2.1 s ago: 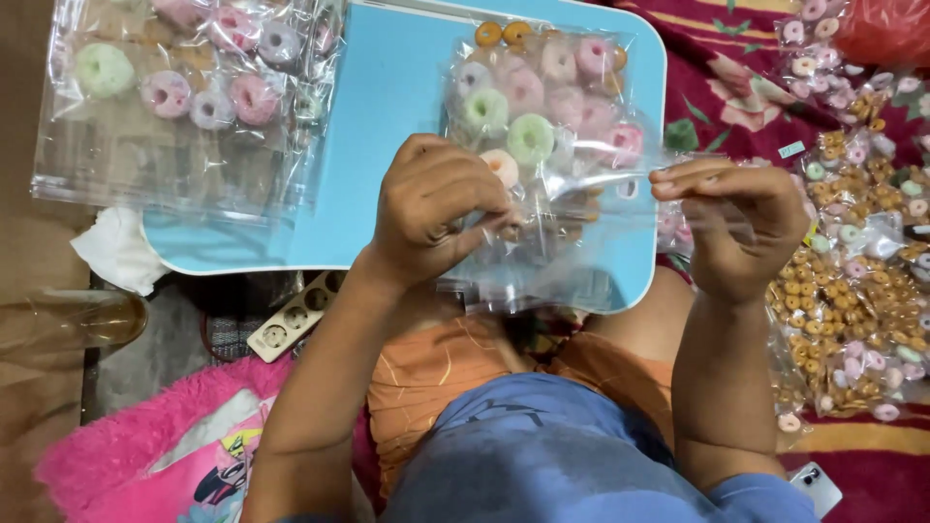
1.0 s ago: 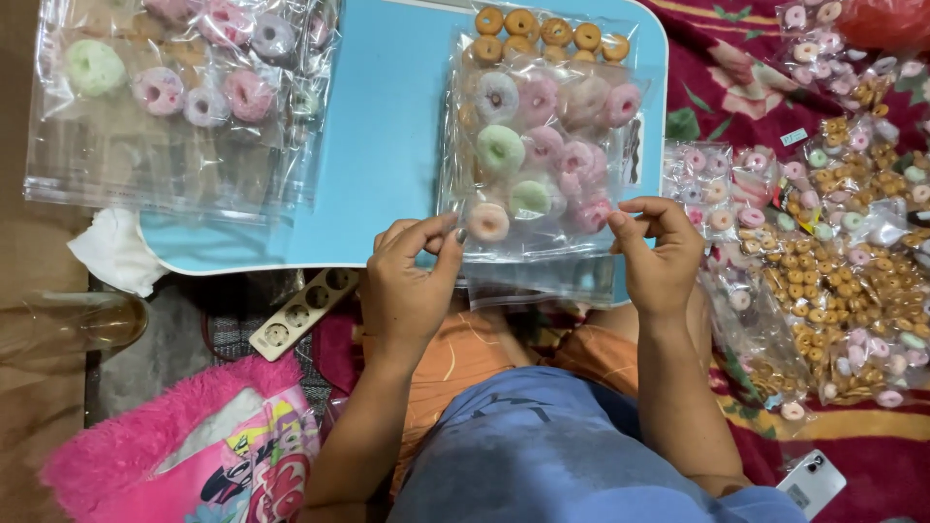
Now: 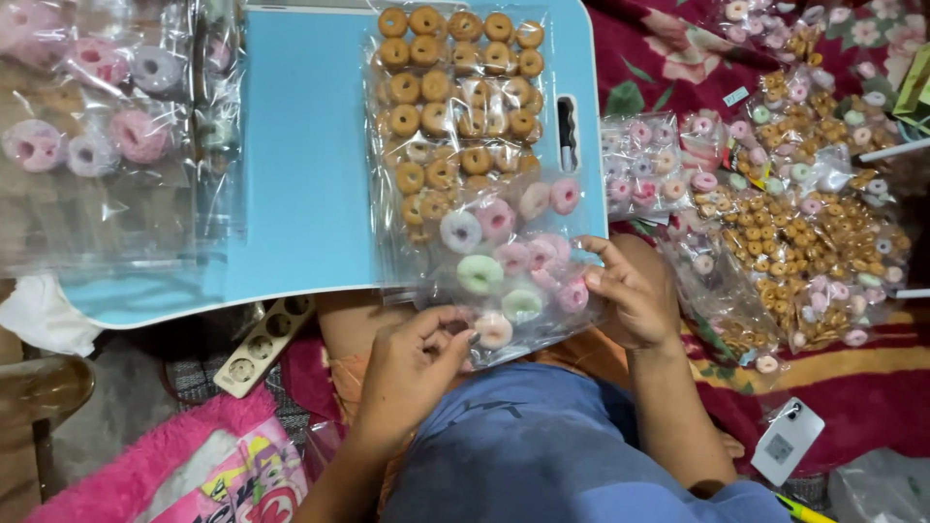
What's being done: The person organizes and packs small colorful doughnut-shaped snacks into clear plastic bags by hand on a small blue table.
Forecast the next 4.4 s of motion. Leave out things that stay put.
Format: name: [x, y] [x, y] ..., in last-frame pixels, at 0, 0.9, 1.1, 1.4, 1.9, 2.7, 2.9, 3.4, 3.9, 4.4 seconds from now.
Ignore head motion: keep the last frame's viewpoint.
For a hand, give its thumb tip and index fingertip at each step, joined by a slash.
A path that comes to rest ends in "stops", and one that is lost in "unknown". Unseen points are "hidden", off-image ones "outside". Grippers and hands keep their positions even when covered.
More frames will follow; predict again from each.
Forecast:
clear bag of pastel doughnut snacks: [511, 266] [664, 153] [737, 90] [652, 148] [646, 154] [644, 167] stops
clear bag of brown doughnut snacks: [458, 123] [458, 123] [458, 123] [458, 123] [458, 123] [458, 123] [458, 123] [458, 123] [475, 133] [479, 134]
left hand: [473, 335]/[473, 318] [473, 338]/[468, 299] [481, 335]/[479, 298] [483, 335]/[485, 301] [474, 337]/[474, 307] [405, 324]/[406, 306] [382, 270]/[392, 258] [401, 253]/[402, 265] [404, 250]/[424, 240] [418, 239]/[417, 247]
right hand: [586, 278]/[576, 244] [701, 166]/[701, 147] [757, 139]/[764, 110] [610, 192]/[611, 175] [619, 157]/[638, 128] [664, 143]/[658, 128] [573, 215]/[576, 199] [566, 217]/[558, 229] [569, 218]/[580, 220] [577, 217]/[577, 223]

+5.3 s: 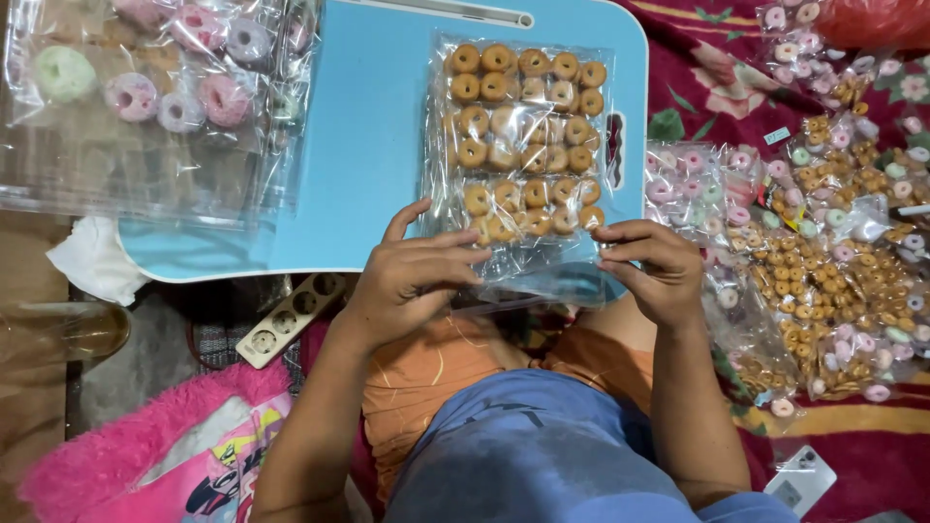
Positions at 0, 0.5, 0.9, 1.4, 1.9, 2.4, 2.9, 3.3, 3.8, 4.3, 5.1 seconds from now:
clear bag of brown doughnut snacks: [526, 150] [525, 151] [524, 155] [523, 159] [519, 158] [520, 164] [584, 149] [732, 166] [682, 188] [683, 191] [694, 189]
left hand: [465, 280]/[475, 288] [479, 312]/[491, 288] [474, 276]/[480, 274] [455, 242]/[459, 237] [459, 243]/[471, 236] [448, 256]/[443, 203] [468, 288]/[425, 208] [402, 281]/[398, 247] [369, 289]/[339, 245] [379, 288]/[356, 247] [459, 255]/[472, 254]
right hand: [593, 264]/[604, 254] [595, 260]/[606, 248] [619, 247]/[616, 242] [603, 220]/[602, 212] [522, 292]/[523, 290] [508, 265]/[497, 226] [636, 212]/[647, 184] [776, 195]/[758, 172] [703, 222]/[702, 229] [699, 219]/[697, 228] [605, 223]/[599, 201]

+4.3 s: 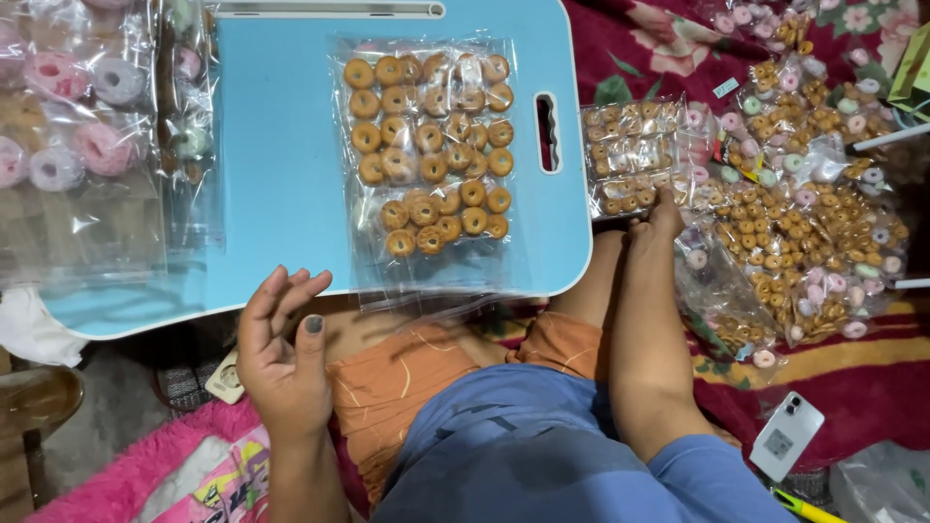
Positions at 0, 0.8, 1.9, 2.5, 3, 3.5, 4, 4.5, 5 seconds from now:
clear bag of brown doughnut snacks: [430, 153] [430, 153] [420, 148] [423, 148] [403, 144] [397, 158] [410, 164] [423, 169] [406, 176]
left hand: [311, 315]/[282, 275] [401, 263]/[412, 260] [393, 252]/[399, 241] [438, 251]/[442, 216] [392, 250]/[412, 239] [380, 270]/[396, 274] [370, 262]/[381, 259] [370, 256]/[365, 235] [381, 255]/[361, 214]
right hand: [658, 182]/[658, 191] [550, 206]/[541, 184] [521, 166]/[516, 149] [507, 195]/[529, 124] [555, 178]/[544, 154] [533, 226]/[518, 240] [518, 238]/[519, 232] [528, 212]/[548, 183] [461, 300]/[455, 305]

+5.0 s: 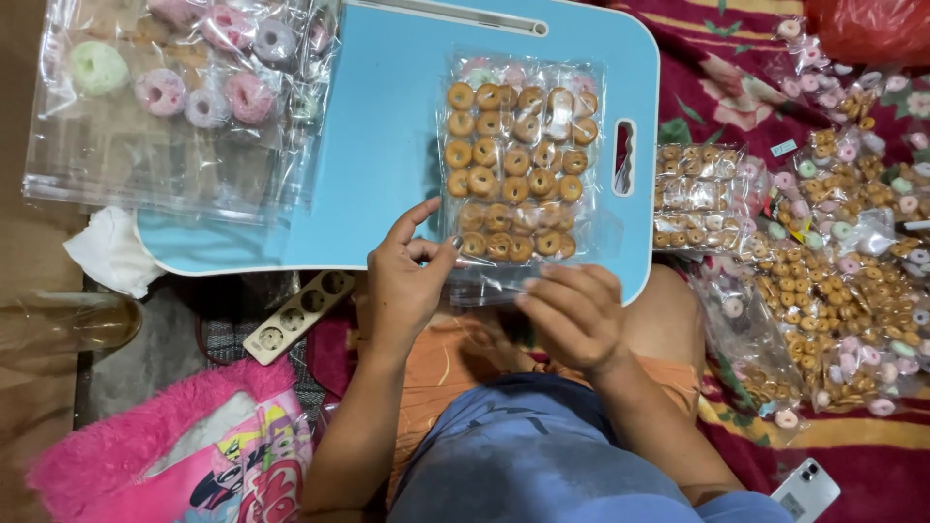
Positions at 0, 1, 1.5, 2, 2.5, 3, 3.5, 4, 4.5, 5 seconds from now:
clear bag of brown doughnut snacks: [517, 171] [594, 158] [707, 192] [695, 196] [694, 201] [696, 199] [700, 195] [695, 193] [703, 192] [703, 192]
left hand: [451, 246]/[440, 204] [447, 258]/[403, 183] [374, 270]/[349, 221] [368, 271]/[348, 232] [365, 268]/[348, 232] [368, 268]/[351, 232] [365, 268]/[348, 232] [385, 274]/[375, 241] [441, 277]/[428, 240] [427, 248]/[428, 225]
right hand: [524, 301]/[517, 305] [625, 206]/[645, 174] [746, 216]/[733, 207] [712, 218]/[723, 228] [708, 242]/[715, 258] [706, 239]/[701, 251] [654, 209]/[690, 187] [658, 212]/[695, 188] [641, 233]/[646, 228] [589, 249]/[595, 217]

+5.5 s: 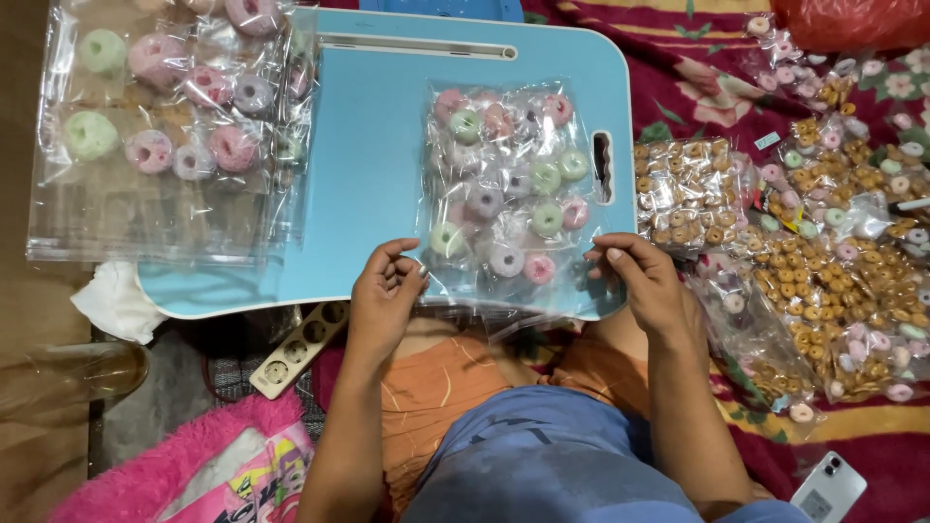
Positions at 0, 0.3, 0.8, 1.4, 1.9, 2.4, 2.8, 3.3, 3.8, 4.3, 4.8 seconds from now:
clear bag of pastel doughnut snacks: [506, 192] [508, 191] [518, 214] [570, 333] [473, 174] [469, 171] [473, 176] [492, 189] [496, 197] [498, 207] [504, 205]
left hand: [420, 272]/[416, 243] [441, 275]/[434, 243] [500, 306]/[503, 302] [483, 331]/[495, 305] [437, 300]/[439, 298] [460, 289]/[473, 292] [443, 315]/[460, 308] [443, 287]/[452, 277] [434, 261]/[444, 266] [435, 255]/[437, 250] [435, 257]/[432, 242]
right hand: [611, 252]/[596, 242] [592, 263]/[584, 246] [633, 269]/[611, 256] [757, 270]/[734, 288] [567, 275]/[568, 265] [565, 283]/[560, 262] [567, 282]/[568, 280] [595, 255]/[578, 252] [586, 216]/[570, 223] [589, 216]/[621, 177] [492, 288]/[463, 242]

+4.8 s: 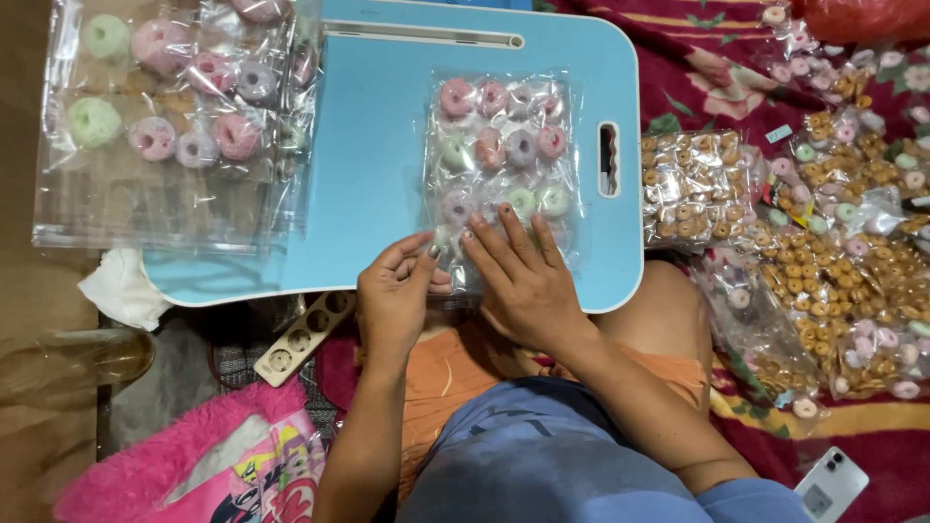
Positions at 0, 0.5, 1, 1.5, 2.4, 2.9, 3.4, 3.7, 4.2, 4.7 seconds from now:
clear bag of pastel doughnut snacks: [501, 196] [509, 189] [724, 179] [492, 203] [688, 145] [693, 185] [692, 182] [694, 180] [792, 121] [826, 91]
clear bag of pastel doughnut snacks: [501, 116] [496, 124] [645, 140] [480, 160] [470, 174] [448, 186] [449, 186] [447, 187] [458, 228] [408, 336]
left hand: [434, 248]/[431, 233] [419, 278]/[394, 221] [397, 281]/[387, 243] [471, 257]/[484, 231] [428, 240]/[455, 212] [379, 253]/[402, 217] [382, 254]/[403, 220] [382, 250]/[403, 216] [384, 301]/[408, 261] [329, 400]/[370, 350]
right hand: [490, 280]/[461, 233] [546, 238]/[513, 202] [782, 181]/[745, 196] [499, 284]/[493, 245] [781, 196]/[736, 150] [757, 213]/[730, 201] [727, 217]/[703, 223] [722, 221]/[688, 218] [814, 167]/[778, 191] [847, 144]/[801, 154]

